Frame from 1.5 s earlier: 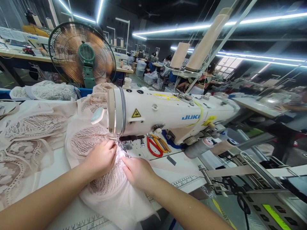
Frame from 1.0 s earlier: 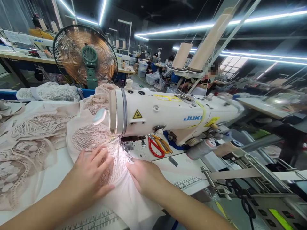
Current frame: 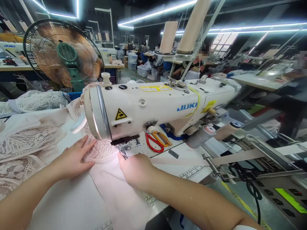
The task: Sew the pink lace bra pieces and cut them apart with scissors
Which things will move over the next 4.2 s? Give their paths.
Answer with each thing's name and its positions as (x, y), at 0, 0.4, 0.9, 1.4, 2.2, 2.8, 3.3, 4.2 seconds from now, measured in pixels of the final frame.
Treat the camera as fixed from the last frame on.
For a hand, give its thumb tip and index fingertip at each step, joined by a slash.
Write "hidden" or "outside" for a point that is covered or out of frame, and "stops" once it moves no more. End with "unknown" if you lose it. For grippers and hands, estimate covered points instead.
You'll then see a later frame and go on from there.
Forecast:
pink lace bra piece: (100, 150) (97, 146) (90, 145) (86, 140) (84, 130) (74, 122) (65, 121) (62, 115)
left hand: (91, 158)/(94, 140) (91, 154)/(92, 141) (129, 207)/(135, 184) (120, 208)/(130, 183) (113, 176)/(121, 164) (109, 173)/(119, 166) (105, 163)/(116, 161) (100, 130)/(95, 124)
right hand: (134, 178)/(121, 154) (125, 174)/(123, 156) (146, 193)/(135, 190) (147, 192)/(140, 195) (135, 175)/(134, 176) (128, 174)/(122, 161) (127, 174)/(123, 156) (133, 171)/(127, 166)

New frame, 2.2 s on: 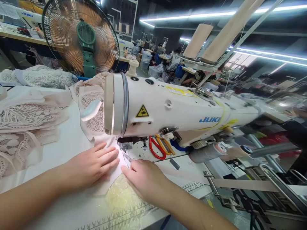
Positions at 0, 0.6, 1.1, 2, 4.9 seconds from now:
pink lace bra piece: (94, 118) (85, 106) (75, 103) (71, 96) (80, 89)
left hand: (110, 173)/(120, 162) (106, 169)/(117, 163) (103, 156)/(115, 157) (104, 121)/(100, 114) unknown
right hand: (133, 177)/(130, 177) (125, 173)/(121, 158) (123, 173)/(122, 153) (130, 172)/(124, 165) unknown

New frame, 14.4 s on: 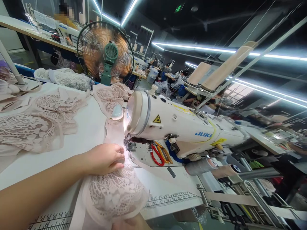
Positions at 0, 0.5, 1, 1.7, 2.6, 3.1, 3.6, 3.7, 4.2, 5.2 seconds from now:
pink lace bra piece: (114, 192) (112, 190) (110, 188) (104, 187) (98, 178) (94, 179) (89, 181) (90, 180) (95, 174) (96, 161)
left hand: (120, 165)/(120, 165) (121, 166)/(120, 167) (121, 165)/(122, 161) (120, 163)/(120, 151) (117, 155)/(119, 143) (112, 154)/(120, 151) (112, 168)/(120, 167) (114, 177)/(125, 171) (117, 169)/(126, 171) (118, 144)/(124, 147)
right hand: (104, 219)/(96, 210) outside/(87, 192) (105, 217)/(94, 188) (105, 211)/(94, 190) (99, 205)/(92, 175) (137, 169)/(134, 158) (127, 173)/(127, 178) (128, 173)/(126, 178) (129, 173)/(126, 172) (129, 171)/(124, 163)

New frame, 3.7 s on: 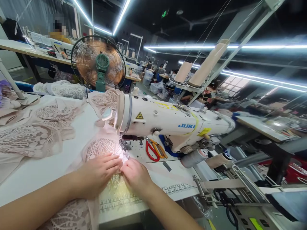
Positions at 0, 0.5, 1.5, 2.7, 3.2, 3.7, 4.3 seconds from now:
pink lace bra piece: (89, 179) (93, 173) (94, 161) (100, 159) (100, 165) (101, 164) (102, 164)
left hand: (111, 174)/(121, 168) (113, 167)/(122, 168) (114, 144)/(121, 147) (108, 141)/(103, 146) (111, 159)/(117, 158) (106, 145)/(108, 148) (115, 156)/(116, 158)
right hand: (124, 170)/(123, 175) (125, 170)/(122, 169) (125, 169)/(120, 161) (112, 177)/(112, 180) (121, 174)/(118, 167) (123, 175)/(120, 173) (123, 176)/(120, 172)

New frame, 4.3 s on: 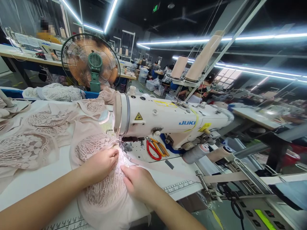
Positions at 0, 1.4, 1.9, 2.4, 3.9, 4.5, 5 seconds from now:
pink lace bra piece: (103, 169) (103, 167) (103, 166) (105, 163) (107, 149) (105, 143) (105, 138)
left hand: (115, 160)/(117, 162) (120, 156)/(118, 160) (118, 155)/(118, 156) (107, 172)/(110, 156) (113, 182)/(116, 164) (112, 174)/(116, 154) (118, 184)/(124, 176)
right hand: (126, 180)/(122, 176) (125, 170)/(123, 168) (125, 169)/(122, 164) (130, 171)/(128, 170) (124, 169)/(122, 164) (127, 173)/(125, 171) (135, 180)/(128, 175)

